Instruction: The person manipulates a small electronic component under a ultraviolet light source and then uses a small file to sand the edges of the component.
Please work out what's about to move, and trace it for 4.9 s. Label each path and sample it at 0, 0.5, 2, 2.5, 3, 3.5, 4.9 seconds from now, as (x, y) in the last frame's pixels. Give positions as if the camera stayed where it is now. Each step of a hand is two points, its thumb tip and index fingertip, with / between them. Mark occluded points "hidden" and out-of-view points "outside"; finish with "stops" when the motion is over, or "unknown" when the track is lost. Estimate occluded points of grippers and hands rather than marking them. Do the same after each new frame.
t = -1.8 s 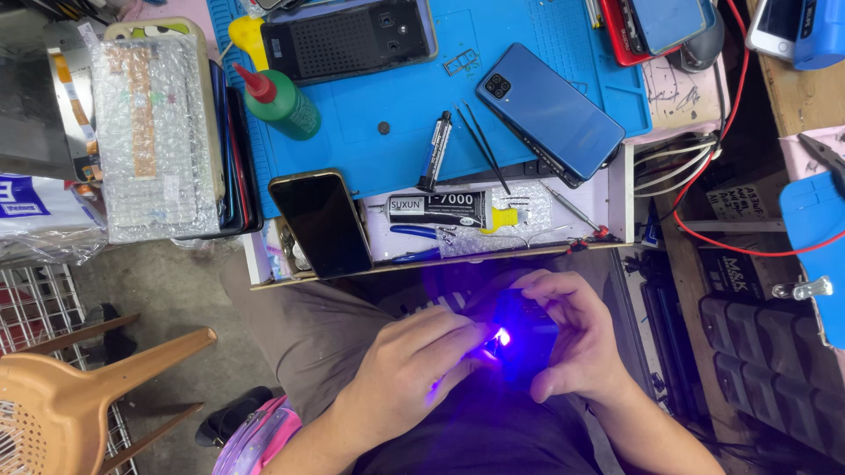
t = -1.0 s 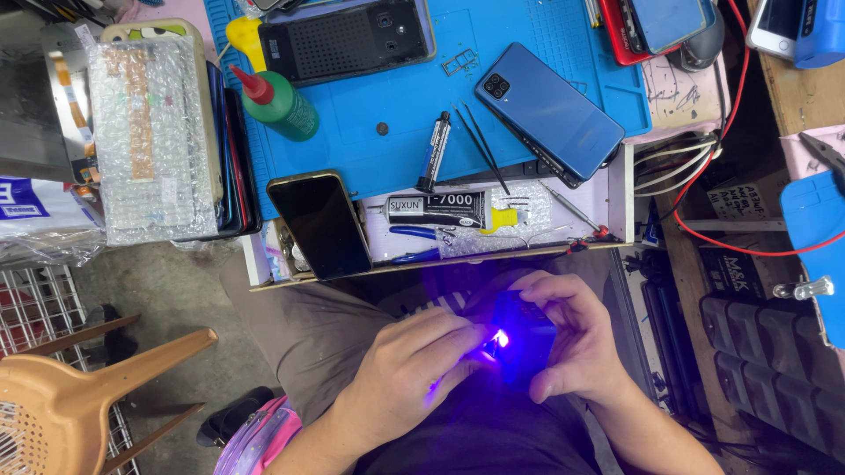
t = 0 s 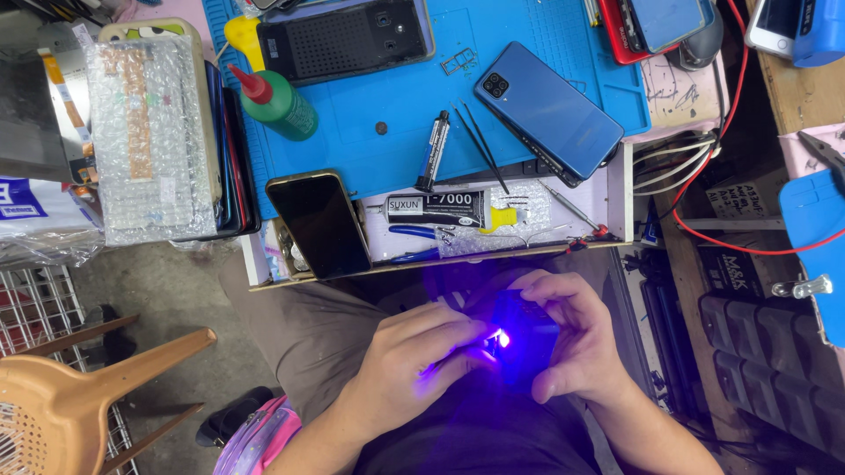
yellow and blue cube UV lamp: (524, 336) (522, 335) (523, 334) (523, 336) (523, 337) (524, 338) (678, 88)
right hand: (546, 397)/(530, 294) (547, 391)/(529, 290) (545, 388)/(527, 292) (544, 390)/(526, 294) (542, 390)/(526, 297) (543, 388)/(528, 297) (670, 121)/(679, 79)

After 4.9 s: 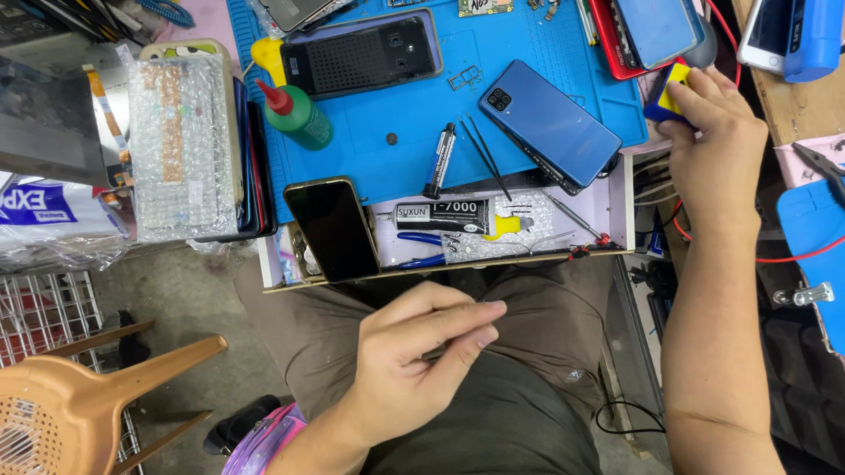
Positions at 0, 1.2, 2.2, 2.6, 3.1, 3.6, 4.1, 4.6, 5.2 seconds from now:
yellow and blue cube UV lamp: (672, 95) (691, 100) stops
small dark electronic component: hidden (562, 357) (565, 368) (563, 358) (562, 350) (558, 352) (555, 349) (552, 338) (550, 325)
left hand: (488, 334)/(493, 305) (557, 356)/(558, 328) (556, 366)/(546, 323) (563, 359)/(550, 326) (557, 350)/(547, 325) (553, 349)/(546, 338) (549, 345)/(542, 335) (540, 338)/(534, 316) (536, 335)/(536, 315)
right hand: (668, 128)/(675, 87) (567, 358)/(576, 348) (571, 383)/(583, 358) (569, 367)/(575, 347) (570, 351)/(583, 333) (561, 354)/(577, 336) (558, 348)/(570, 331) (562, 334)/(578, 322) (562, 330)/(567, 318)

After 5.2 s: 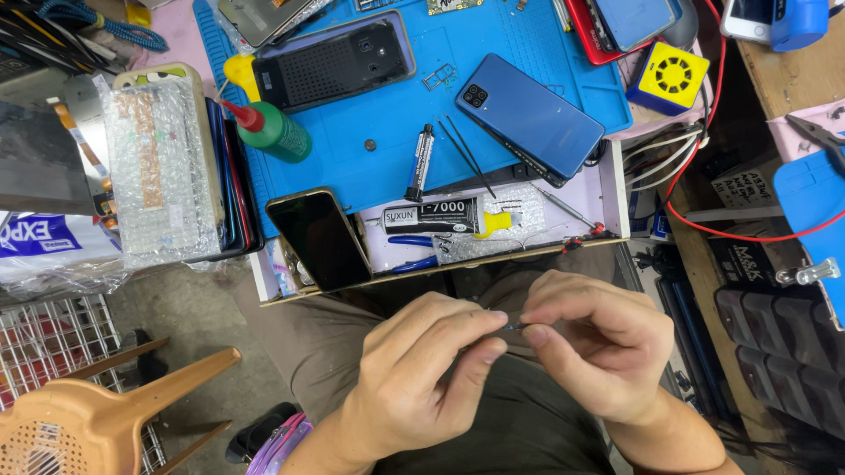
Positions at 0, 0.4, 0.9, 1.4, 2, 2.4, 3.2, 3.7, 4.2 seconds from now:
small dark electronic component: (514, 326) (539, 293) (458, 333) (479, 288) hidden hidden hidden hidden hidden
black T-7000 glue tube: (430, 216) (430, 216) (430, 216) (424, 211) (413, 298) (378, 288) (439, 245) stops
small yellow plastic tool: (496, 222) (496, 222) (496, 222) (496, 222) (479, 220) (513, 203) (557, 221) stops
small bubble wrap packet with handwriting: (495, 237) (495, 237) (495, 237) (495, 237) (461, 224) (481, 217) (489, 206) stops
left hand: (499, 337)/(494, 319) (425, 321)/(419, 316) (453, 336)/(447, 329) (407, 243)/(411, 204) (392, 327)/(390, 291) (365, 322)/(358, 286) (425, 247)/(430, 226) (424, 226)/(436, 209) (426, 218)/(437, 206)
right hand: (530, 330)/(532, 318) (549, 301)/(548, 295) (468, 338)/(466, 323) (489, 292)/(489, 283) (486, 255)/(483, 247) (508, 230)/(504, 220) (488, 223)/(491, 218) (495, 228)/(497, 222) (489, 232)/(490, 226)

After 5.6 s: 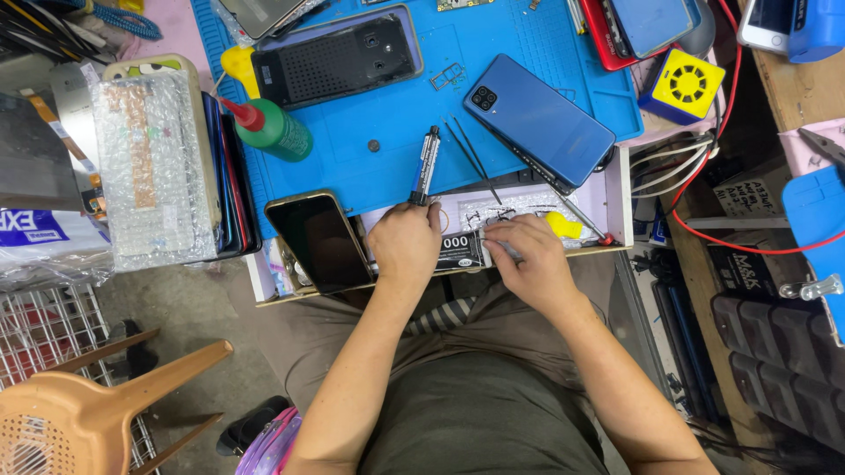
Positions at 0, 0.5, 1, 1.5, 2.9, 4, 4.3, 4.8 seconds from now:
small dark electronic component: hidden hidden hidden hidden (487, 282) (522, 277) (536, 280) (518, 293)
small thin metal file: hidden (512, 251) (507, 245) (520, 251) hidden (506, 299) (504, 299) (493, 312)
left hand: (436, 204)/(424, 215) (442, 210)/(435, 214) (437, 207)/(431, 211) (442, 208)/(436, 211) (478, 283)/(482, 284) (488, 301)/(491, 302) (480, 300)/(478, 301) (493, 320)/(495, 313)
right hand: (487, 244)/(489, 236) (489, 245)/(490, 236) (482, 238)/(482, 228) (492, 240)/(494, 230) (496, 284)/(501, 275) (532, 288)/(535, 277) (545, 296)/(547, 289) (530, 308)/(538, 297)

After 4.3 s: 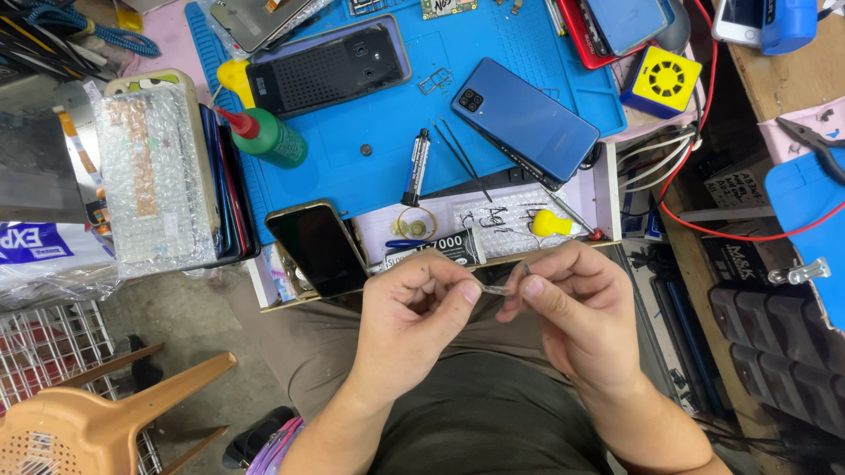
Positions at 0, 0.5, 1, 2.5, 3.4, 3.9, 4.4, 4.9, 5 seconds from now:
small dark electronic component: (526, 269) (510, 283) (509, 287) (511, 285) (503, 299) (501, 314) (504, 322) (497, 282) (498, 273)
small thin metal file: (495, 289) (485, 301) (488, 282) (503, 302) (474, 318) (479, 326) hidden hidden hidden
left hand: (473, 291)/(471, 291) (484, 307)/(486, 301) (482, 292)/(480, 288) (491, 305)/(493, 289) (479, 302)/(480, 292) (485, 309)/(487, 300) (489, 318)/(488, 305) (437, 228)/(441, 221) (421, 184)/(421, 180)
right hand: (535, 284)/(537, 278) (522, 297)/(529, 286) (513, 301)/(527, 289) (522, 298)/(529, 292) (518, 312)/(515, 308) (515, 330)/(512, 319) (514, 339)/(515, 322) (511, 298)/(511, 286) (513, 286)/(513, 273)

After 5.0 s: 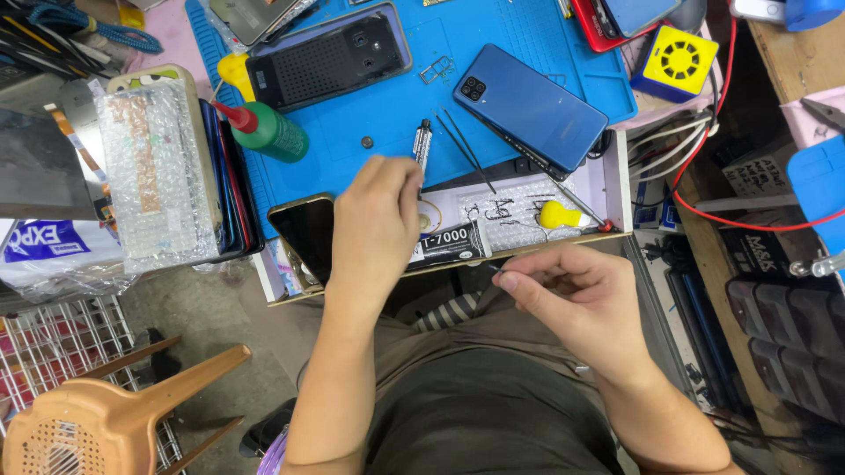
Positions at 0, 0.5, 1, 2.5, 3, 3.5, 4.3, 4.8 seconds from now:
small dark electronic component: (495, 268) (515, 256) (514, 255) (499, 230) (510, 245) (509, 266) (521, 287) (518, 243)
small thin metal file: hidden hidden hidden (485, 244) (482, 258) (473, 310) (446, 321) (511, 269)
left hand: (414, 178)/(414, 174) (379, 130)/(382, 129) (384, 123)/(378, 116) (460, 242)/(442, 219) (469, 260)/(469, 245) (492, 285)/(488, 268) (508, 304)/(500, 288) (400, 171)/(395, 171)
right hand: (511, 281)/(511, 268) (526, 266)/(527, 252) (526, 266)/(526, 251) (507, 247)/(519, 235) (517, 262)/(530, 253) (513, 281)/(531, 271) (518, 296)/(539, 288) (520, 258)/(536, 254)

